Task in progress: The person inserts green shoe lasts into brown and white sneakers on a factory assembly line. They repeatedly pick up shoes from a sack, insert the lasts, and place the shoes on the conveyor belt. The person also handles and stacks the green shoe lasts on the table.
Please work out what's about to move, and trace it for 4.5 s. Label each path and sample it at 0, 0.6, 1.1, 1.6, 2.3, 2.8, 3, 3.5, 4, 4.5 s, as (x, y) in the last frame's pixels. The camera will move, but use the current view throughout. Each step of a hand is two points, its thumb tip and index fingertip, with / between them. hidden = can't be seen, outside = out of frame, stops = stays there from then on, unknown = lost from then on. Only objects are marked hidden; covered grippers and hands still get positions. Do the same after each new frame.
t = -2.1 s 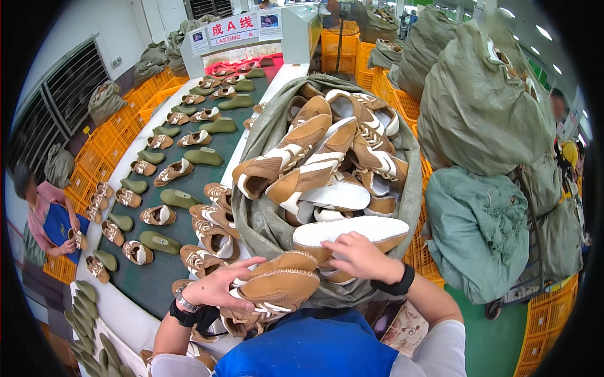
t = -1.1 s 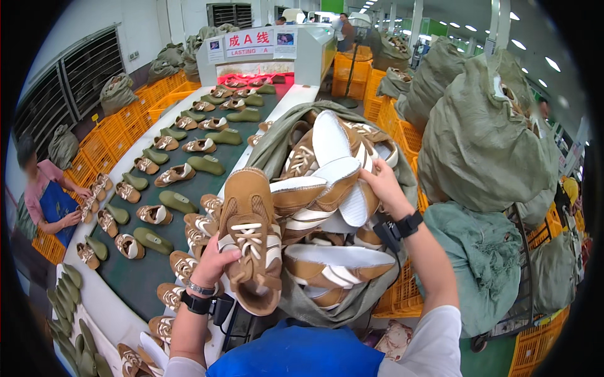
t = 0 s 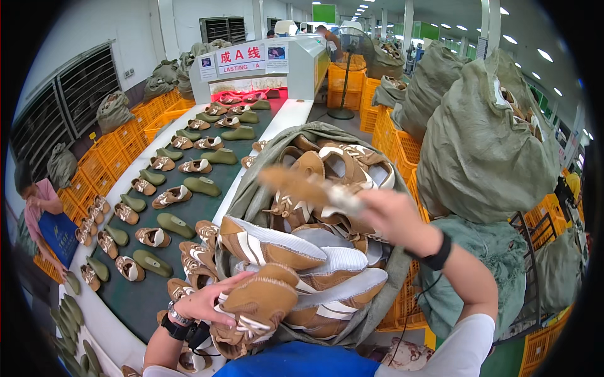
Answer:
bunch of brown and white sneakers: (255, 309) (261, 305) (266, 315) (263, 317) (264, 317) (259, 315) (262, 311) (256, 313) stops
brown and white sneaker: (311, 191) (310, 257) stops
brown and white sneaker: (297, 198) (291, 186) (276, 232) stops
brown and white sneaker: (353, 189) (353, 189) (353, 189) (287, 176) (270, 206) (270, 206) (270, 206) (270, 206) hidden hidden
brown and white sneaker: hidden hidden (341, 173) (341, 173) (334, 181) (307, 195) (309, 205) (298, 173) stops
brown and white sneaker: hidden (361, 162) (361, 162) (361, 162) (361, 162) (361, 162) (361, 162) (364, 176) (283, 234) (305, 219)
brown and white sneaker: hidden hidden hidden hidden hidden hidden hidden hidden (361, 182) (364, 198)
left hand: (236, 329)/(250, 285) (243, 324)/(253, 273) (247, 336)/(262, 296) (247, 336)/(253, 292) (247, 337)/(253, 303) (243, 334)/(251, 303) (242, 333)/(252, 304) (239, 331)/(248, 300) stops
right hand: (361, 218)/(359, 208) (305, 179)/(305, 159) (279, 249)/(270, 237) (285, 200)/(289, 195) (330, 164)/(332, 163) (314, 189)/(293, 174) (293, 229)/(269, 211) (388, 180)/(390, 172) (334, 255)/(325, 245) (376, 212)/(383, 201)

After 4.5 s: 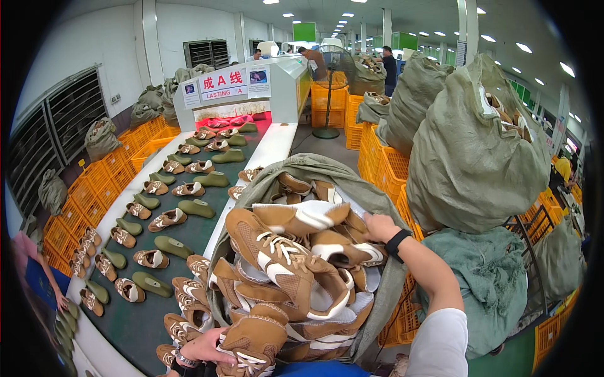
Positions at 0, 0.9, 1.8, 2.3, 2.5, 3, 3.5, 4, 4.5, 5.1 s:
bunch of brown and white sneakers: (251, 343) (252, 343) (249, 353) (246, 348) (249, 345) (266, 346) (262, 352) (365, 287) (343, 248) (347, 251)
brown and white sneaker: (351, 221) (349, 227) (376, 196) (334, 276) (265, 257) stops
left hand: (236, 361)/(242, 333) (235, 364)/(241, 334) (240, 368)/(240, 334) (236, 366)/(238, 335) (234, 369)/(235, 338) (259, 373)/(255, 341) (261, 365)/(254, 330) (331, 272)/(359, 261) (319, 232)/(333, 226) (316, 231)/(339, 225)
right hand: (365, 233)/(371, 222) (358, 248)/(365, 239) (385, 142)/(377, 140) (325, 244)/(323, 221) (358, 205)/(353, 211) (361, 210)/(361, 200) (302, 251)/(297, 238) (328, 226)/(327, 212) (381, 213)/(378, 202) (466, 295)/(467, 278)

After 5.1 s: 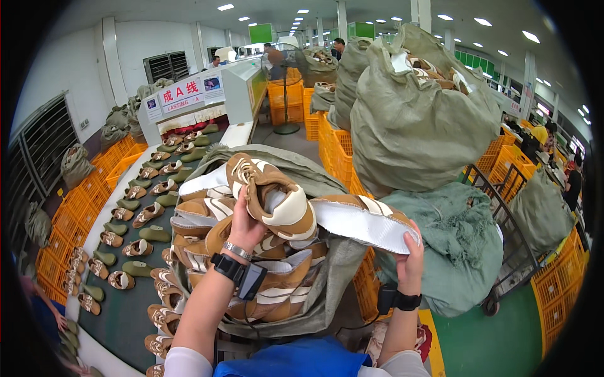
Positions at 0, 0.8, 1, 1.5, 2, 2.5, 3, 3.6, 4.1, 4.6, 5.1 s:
bunch of brown and white sneakers: (271, 196) (154, 283) (126, 317) hidden hidden hidden hidden hidden hidden hidden hidden
brown and white sneaker: (363, 221) (299, 208) (189, 276) outside hidden (95, 373) outside stops
green shoe last: hidden hidden hidden outside outside outside outside outside outside (118, 341) (132, 295)
left hand: (245, 184)/(266, 179) (143, 285)/(156, 276) (126, 315)/(130, 301) unknown
right hand: (407, 234)/(409, 220) (314, 251)/(340, 227) (212, 331)/(217, 336) unknown

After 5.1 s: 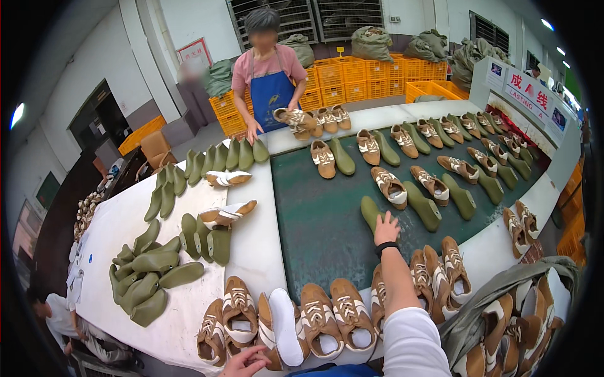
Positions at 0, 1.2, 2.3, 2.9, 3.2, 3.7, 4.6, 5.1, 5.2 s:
brown and white sneaker: (352, 314) (319, 304) (346, 196) (352, 199) stops
brown and white sneaker: (321, 320) (321, 320) (321, 320) (321, 320) (321, 320) (321, 320) (304, 302) (287, 315) (284, 312)
green shoe last: (220, 243) (220, 243) (220, 243) (219, 240) (246, 256) (313, 240) stops
left hand: (263, 363)/(265, 348) (312, 322)/(300, 301) (244, 329)/(238, 321) (217, 338)/(213, 333) (224, 336)/(221, 330) (236, 336)/(232, 328) (297, 331)/(292, 314) (280, 319)/(274, 305) (279, 322)/(272, 309)
right hand: (377, 229)/(381, 214) (328, 314)/(324, 294) (353, 222)/(348, 207) (219, 256)/(218, 249) (265, 255)/(264, 255) (328, 262)/(326, 257) (326, 328)/(327, 309) (300, 341)/(301, 326) (297, 336)/(298, 320)

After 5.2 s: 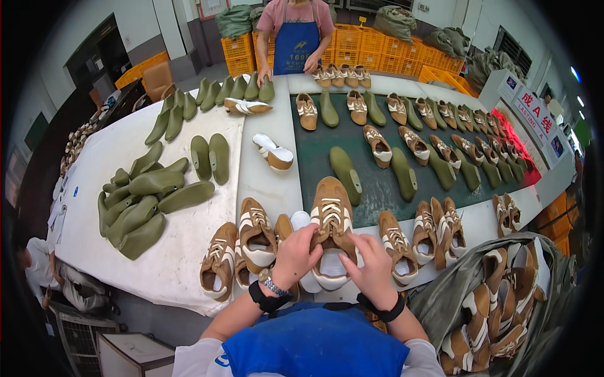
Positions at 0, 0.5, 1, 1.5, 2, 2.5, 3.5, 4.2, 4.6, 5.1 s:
brown and white sneaker: (331, 229) (328, 238) (329, 206) (320, 158) stops
green shoe last: (142, 237) (142, 237) (142, 237) (142, 237) (142, 237) (142, 237) (142, 237) (148, 237) (152, 249) (151, 250)
green shoe last: (186, 196) (186, 196) (186, 196) (186, 196) (186, 196) (186, 196) (186, 196) (186, 196) (184, 199) (186, 217)
left hand: (319, 243)/(316, 225) (306, 240)/(300, 223) (314, 237)/(303, 208) (280, 261)/(275, 250) (284, 276)/(282, 263) (228, 314)/(217, 305) (273, 277)/(262, 254) (142, 250)/(134, 240) (162, 269)/(156, 272) (151, 268)/(152, 268)
right hand: (342, 258)/(349, 236) (354, 237)/(363, 227) (337, 248)/(340, 234) (330, 182)/(327, 169) (314, 200)/(317, 201) (279, 165)/(282, 148) (348, 256)/(352, 241) (243, 265)/(242, 248) (201, 207)/(194, 191) (180, 223)/(184, 210)

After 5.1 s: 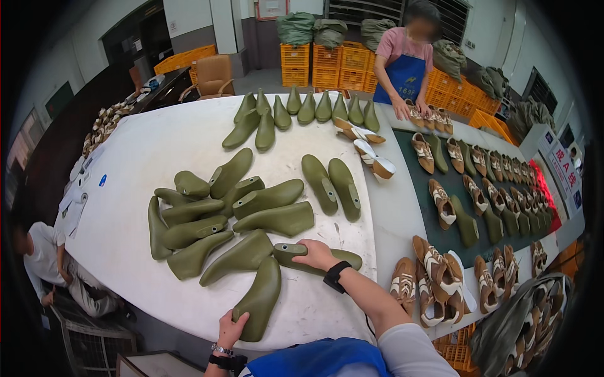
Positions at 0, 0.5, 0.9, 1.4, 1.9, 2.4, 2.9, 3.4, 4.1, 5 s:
green shoe last: (344, 188) (344, 188) (342, 185) (373, 200) (386, 198) stops
green shoe last: (320, 184) (320, 184) (319, 182) (345, 188) (361, 197) stops
green shoe last: (259, 298) (337, 265) (359, 262) stops
green shoe last: (318, 259) (370, 257) (391, 245) stops
green shoe last: (269, 198) (269, 198) (269, 198) (269, 198) (273, 196) (271, 200) (321, 210) stops
green shoe last: (277, 220) (277, 220) (277, 220) (277, 220) (277, 220) (303, 221) (334, 189) (339, 199) stops
green shoe last: (198, 254) (198, 254) (198, 254) (198, 254) (198, 254) (198, 254) (198, 254) (206, 250) (298, 272) (301, 271)
green shoe last: (238, 256) (238, 256) (238, 256) (238, 256) (238, 256) (238, 256) (238, 256) (239, 259) (314, 281) (320, 273)
green shoe last: (194, 232) (194, 232) (194, 232) (194, 232) (194, 232) (194, 232) (194, 232) (194, 232) (194, 232) (295, 150)
left hand: (246, 314)/(240, 311) (339, 293)/(329, 277) (336, 215)/(324, 191) (360, 215)/(349, 193) (261, 210)/(258, 192) (259, 216)/(247, 212) (339, 242)/(335, 239) (193, 277)/(186, 250) (297, 287)/(292, 271) (289, 168)/(287, 153)
right hand: (294, 261)/(296, 244) (380, 277)/(363, 270) (347, 206)/(353, 187) (381, 216)/(384, 196) (319, 236)/(301, 212) (331, 248)/(327, 215) (333, 206)/(337, 190) (281, 273)/(264, 247) (338, 303)/(339, 287) (338, 292)/(336, 281)

